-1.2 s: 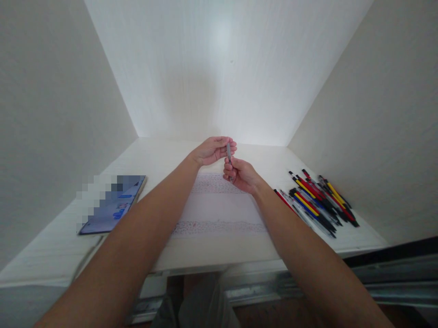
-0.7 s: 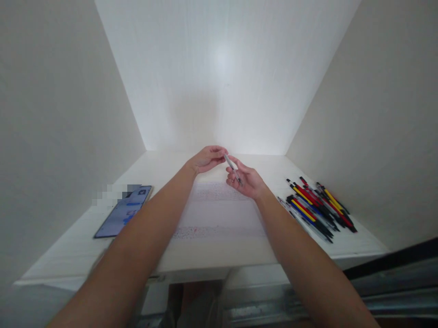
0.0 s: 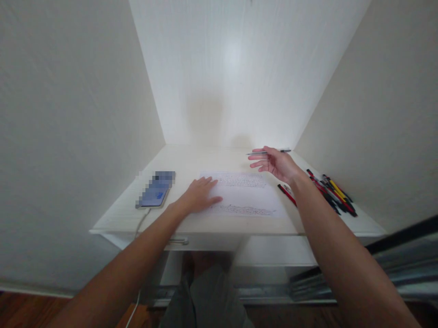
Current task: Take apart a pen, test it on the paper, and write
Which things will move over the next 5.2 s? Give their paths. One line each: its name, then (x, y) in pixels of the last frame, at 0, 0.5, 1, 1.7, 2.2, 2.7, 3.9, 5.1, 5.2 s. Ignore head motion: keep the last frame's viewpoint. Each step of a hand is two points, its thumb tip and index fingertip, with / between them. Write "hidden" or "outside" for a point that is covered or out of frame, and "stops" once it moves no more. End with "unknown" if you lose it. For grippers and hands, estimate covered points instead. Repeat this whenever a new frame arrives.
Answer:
grey and black pen: (270, 152) (277, 190) (244, 200) (238, 202) (236, 203) (272, 188) (270, 184) stops
white sheet of paper with writing: (231, 194) (231, 194) (231, 194) (231, 194) (231, 194) (225, 196) (218, 197) stops
left hand: (219, 196)/(215, 181) (208, 198)/(204, 185) (209, 197)/(206, 186) (210, 198)/(207, 186) (210, 197)/(207, 186) (230, 197)/(225, 188) (254, 202)/(245, 185) unknown
right hand: (260, 150)/(254, 154) (259, 189)/(260, 192) (229, 206)/(230, 212) (224, 208)/(225, 215) (223, 207)/(225, 215) (256, 188)/(257, 191) stops

